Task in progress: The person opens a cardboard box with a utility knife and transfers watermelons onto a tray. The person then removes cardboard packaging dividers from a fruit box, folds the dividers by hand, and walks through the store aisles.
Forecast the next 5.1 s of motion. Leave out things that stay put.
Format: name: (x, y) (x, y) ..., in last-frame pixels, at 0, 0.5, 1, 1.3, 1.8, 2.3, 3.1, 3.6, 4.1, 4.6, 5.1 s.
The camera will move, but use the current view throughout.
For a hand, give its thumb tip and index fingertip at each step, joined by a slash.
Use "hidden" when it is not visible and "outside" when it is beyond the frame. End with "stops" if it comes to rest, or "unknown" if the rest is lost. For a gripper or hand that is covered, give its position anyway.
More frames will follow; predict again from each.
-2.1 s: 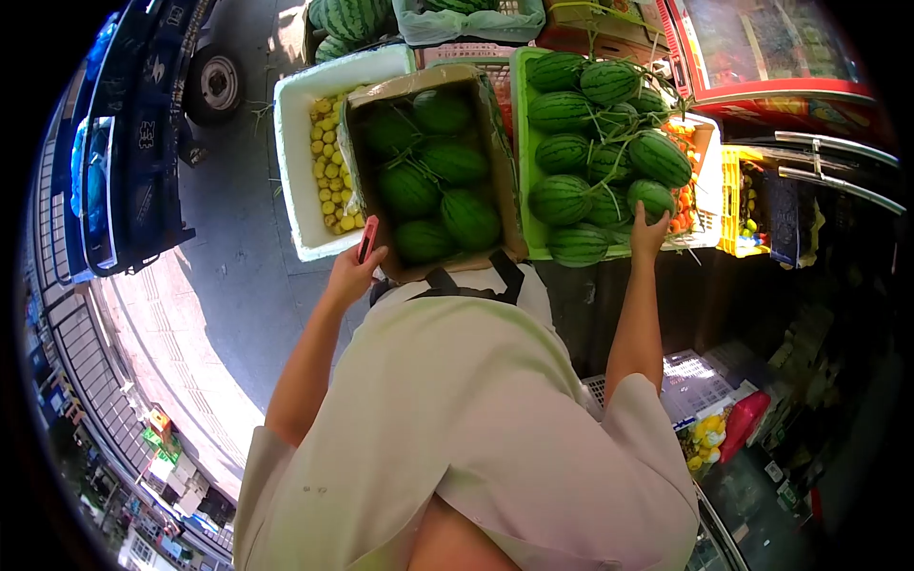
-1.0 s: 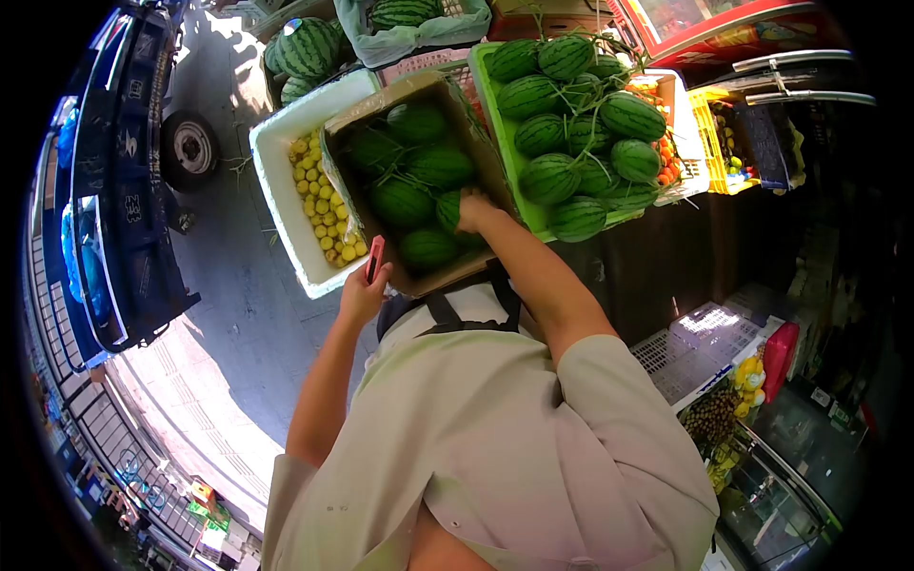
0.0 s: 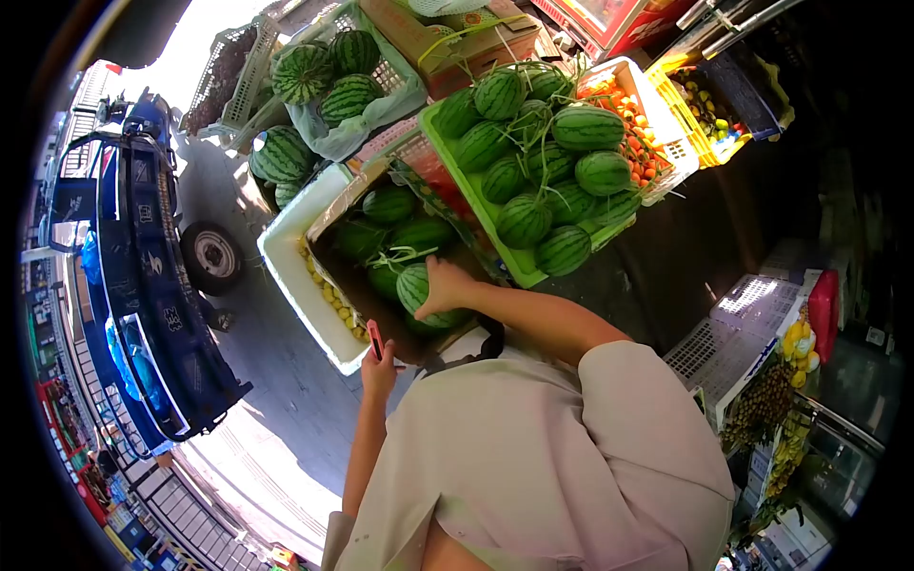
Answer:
brown cardboard box: (400, 264) (404, 254) (414, 243) (413, 240) (403, 248) (376, 275) (382, 243) (399, 245) (413, 238) stops
pink utility knife: (376, 340) (373, 332) (381, 322) (378, 319) (373, 327) (363, 347) (359, 324) (366, 332) (383, 324) (380, 312) (378, 313)
small striped watermelon: (418, 288) (518, 187) (535, 151) (540, 157) stops
small striped watermelon: (421, 236) (421, 236) (421, 236) (421, 236) (421, 236) (414, 245) (406, 240) (585, 71) (555, 79) (547, 81) (545, 79)
left hand: (391, 341)/(394, 347) (389, 334)/(388, 349) (399, 323)/(401, 330) (395, 316)/(398, 332) (388, 326)/(391, 337) (377, 353)/(373, 366) (378, 327)/(379, 336) (384, 332)/(386, 338) (399, 325)/(400, 326) (396, 313)/(398, 315) (394, 315)/(395, 317)
right hand: (422, 318)/(434, 263) (507, 195)/(549, 162) (523, 136)/(572, 146) (542, 129)/(580, 160) (469, 198)/(483, 171) (407, 274)/(400, 246) (379, 246)/(412, 198) (560, 50)/(605, 71) (545, 55)/(570, 75) (539, 54)/(559, 73) (537, 43)/(583, 66)

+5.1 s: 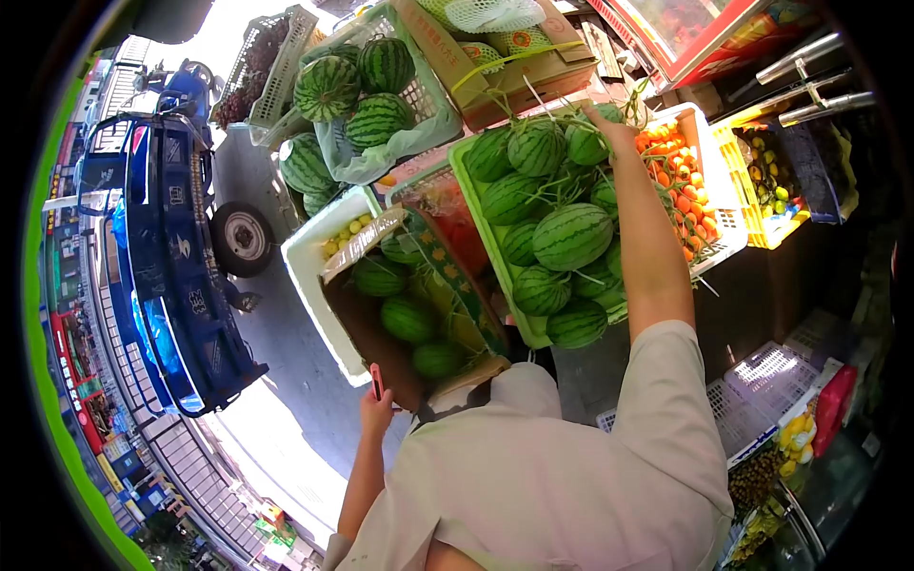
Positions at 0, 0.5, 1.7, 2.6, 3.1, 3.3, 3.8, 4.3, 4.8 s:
brown cardboard box: (414, 311) (390, 331) (386, 320) (417, 312) (414, 318) (409, 319) (402, 327) (394, 330) (394, 332)
pink utility knife: (377, 383) (359, 396) (363, 386) (377, 381) (375, 387) (371, 387) (367, 392) stops
small striped watermelon: (408, 318) (408, 318) (455, 340) (583, 311) (591, 293) stops
left hand: (391, 389)/(392, 386) (375, 402)/(376, 407) (376, 395)/(374, 401) (394, 386)/(394, 392) (389, 392)/(391, 400) (385, 392)/(385, 399) (380, 396)/(378, 407) (373, 395)/(370, 406) (373, 396)/(370, 407)
right hand: (584, 105)/(638, 134) (408, 331)/(410, 323) (421, 392)/(425, 352) (610, 309)/(577, 308) (616, 305)/(579, 321) (622, 311)/(599, 325) (605, 332)/(601, 329) (608, 342)/(607, 332) (561, 349)/(567, 349)

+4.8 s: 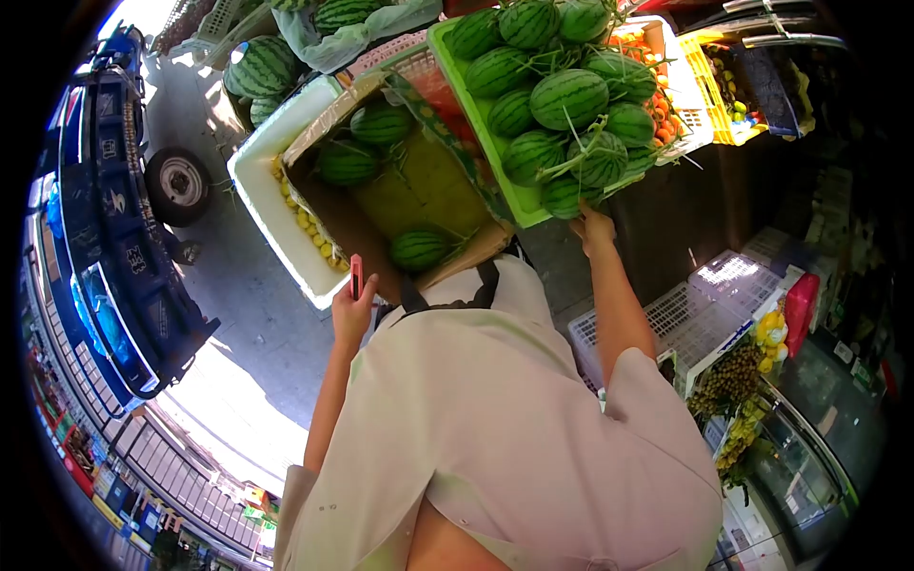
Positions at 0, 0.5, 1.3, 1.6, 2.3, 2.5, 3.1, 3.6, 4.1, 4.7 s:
brown cardboard box: (397, 186) (401, 182) (405, 183) (404, 183) (416, 176) (414, 175) (386, 191) (417, 184) (448, 156) (457, 159)
pink utility knife: (356, 276) (360, 270) (362, 272) (362, 273) (369, 263) (364, 261) (345, 250) (367, 254) (408, 213) (425, 209)
left hand: (375, 275)/(370, 296) (380, 273)/(376, 291) (380, 272)/(378, 290) (380, 274)/(376, 293) (387, 263)/(380, 288) (383, 263)/(373, 287) (349, 261)/(341, 273) (380, 262)/(371, 280) (420, 223)/(418, 237) (439, 221)/(435, 235)
right hand: (582, 199)/(581, 206) (582, 197)/(582, 204) (588, 188)/(630, 179) (588, 161)/(632, 126) (601, 150)/(657, 138) (582, 191)/(627, 187) (531, 273)/(520, 279) (612, 211)/(585, 204) (620, 162)/(605, 150) (616, 179)/(596, 178)

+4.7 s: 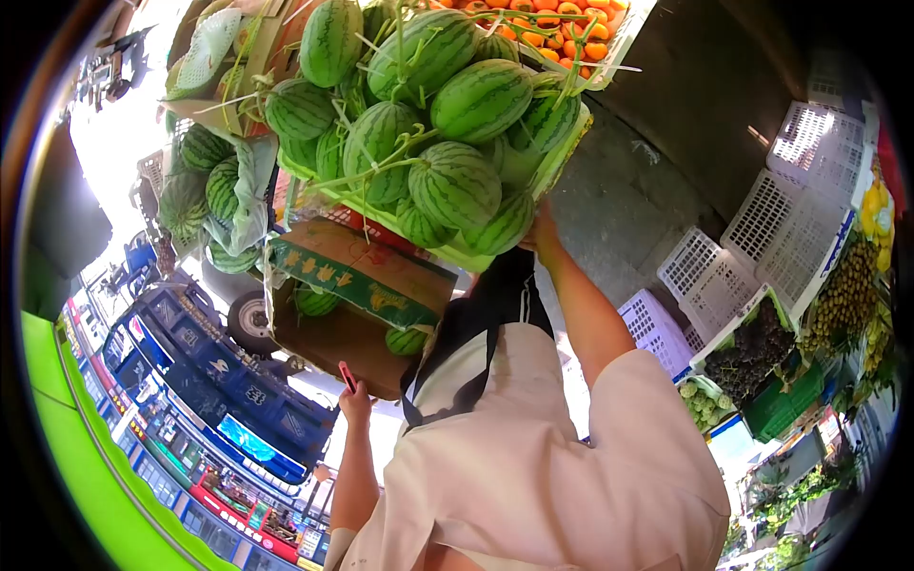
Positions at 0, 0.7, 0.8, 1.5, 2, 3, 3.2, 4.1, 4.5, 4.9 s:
brown cardboard box: (357, 311) (334, 361) (333, 380) (323, 365) (323, 355) (324, 359) (324, 358) (319, 340) (322, 338) (326, 334)
pink utility knife: (347, 377) (348, 416) (350, 430) (343, 412) (342, 409) (342, 411) (341, 410) (333, 402) stops
small striped watermelon: (406, 340) (406, 340) (417, 368) (319, 366) (279, 189) (279, 224) (255, 230) (252, 137) (263, 125) (262, 116)
left hand: (361, 379)/(366, 387) (354, 418)/(362, 425) (355, 433)/(364, 440) (346, 417)/(350, 420) (343, 410)/(348, 416) (343, 412)/(348, 418) (343, 411)/(349, 418) (336, 402)/(340, 408) stops
right hand: (542, 197)/(520, 208) (368, 401)/(358, 385) (391, 410)/(372, 390) (278, 424)/(249, 402) (253, 245)/(236, 247) (262, 263)/(241, 272) (247, 274)/(220, 283) (237, 168)/(210, 174) (242, 155)/(223, 145) (239, 155)/(226, 117)

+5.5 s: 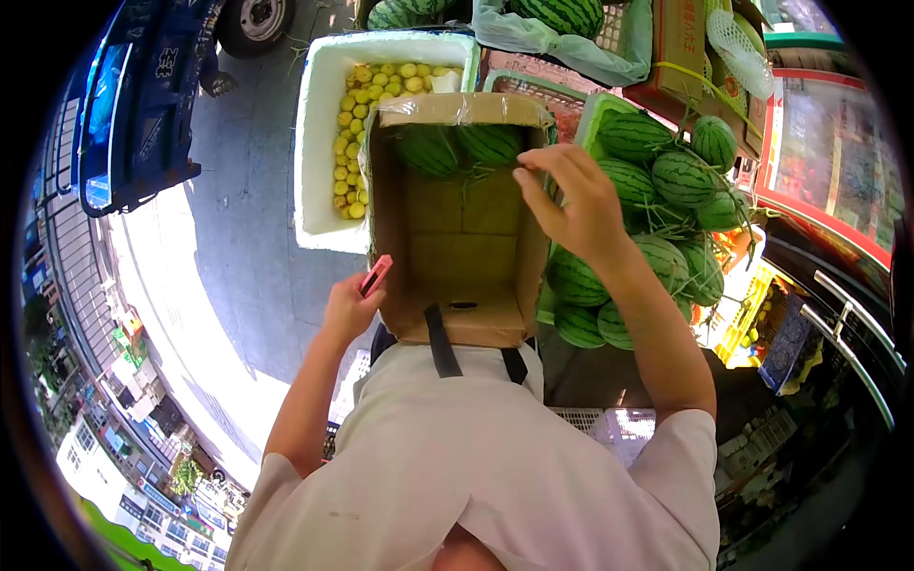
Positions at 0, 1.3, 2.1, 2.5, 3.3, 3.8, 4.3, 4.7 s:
brown cardboard box: (461, 221) (490, 210) (507, 221) (504, 217) (475, 218) (467, 203) (504, 211) (524, 248)
pink utility knife: (376, 276) (397, 270) (414, 281) (413, 278) (407, 280) (404, 269) (414, 264) (431, 301)
small striped watermelon: (430, 150) (645, 231) (700, 222) (697, 219) (709, 222) stops
small striped watermelon: (491, 143) (491, 143) (491, 143) (491, 143) (500, 127) (493, 141) (683, 305) (708, 288)
left hand: (383, 286)/(373, 293) (405, 285)/(390, 292) (421, 298)/(406, 303) (419, 294)/(403, 300) (410, 297)/(401, 297) (408, 281)/(392, 282) (420, 277)/(402, 280) (441, 317)/(428, 311)
right hand: (527, 178)/(532, 161) (677, 324)/(746, 269) (727, 286)/(742, 223) (728, 272)/(735, 219) (493, 159)/(498, 124) (492, 150)/(511, 122) (740, 390)/(747, 352) (729, 336)/(755, 336)

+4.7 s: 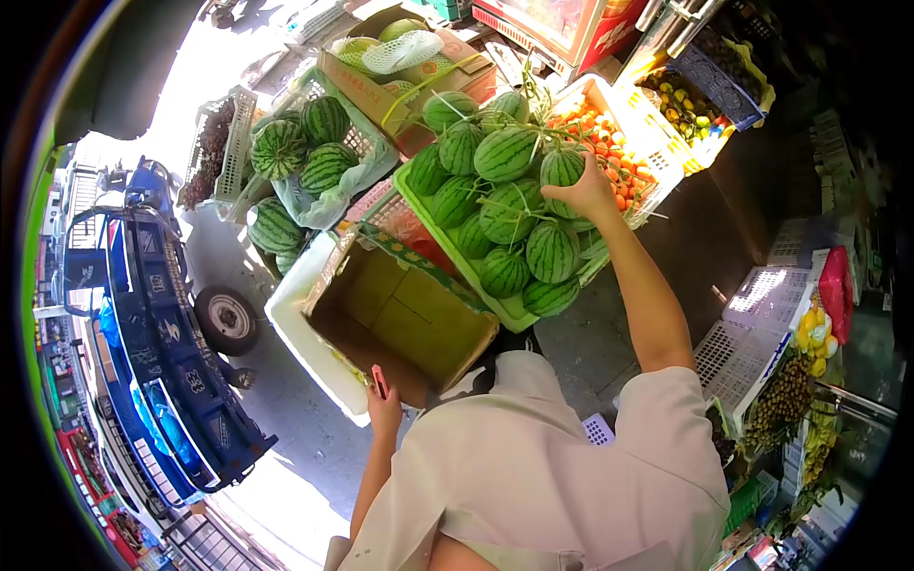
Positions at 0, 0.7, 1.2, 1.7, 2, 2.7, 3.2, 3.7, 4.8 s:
brown cardboard box: (400, 314) (405, 313) (356, 415) (361, 479) (374, 510) (446, 544) (427, 538) (386, 546) outside
pink utility knife: (380, 381) (375, 396) (338, 491) (372, 530) (401, 547) outside outside outside outside
left hand: (392, 385)/(388, 389) (394, 398)/(391, 390) (361, 482)/(358, 478) (384, 528)/(385, 521) (410, 544)/(415, 542) outside outside outside outside
right hand: (548, 192)/(588, 153) (607, 178)/(616, 165) (473, 425)/(482, 381) (427, 511)/(432, 500) (420, 530)/(434, 520) (483, 540)/(483, 540) (465, 539)/(464, 531) (409, 550)/(410, 543) outside

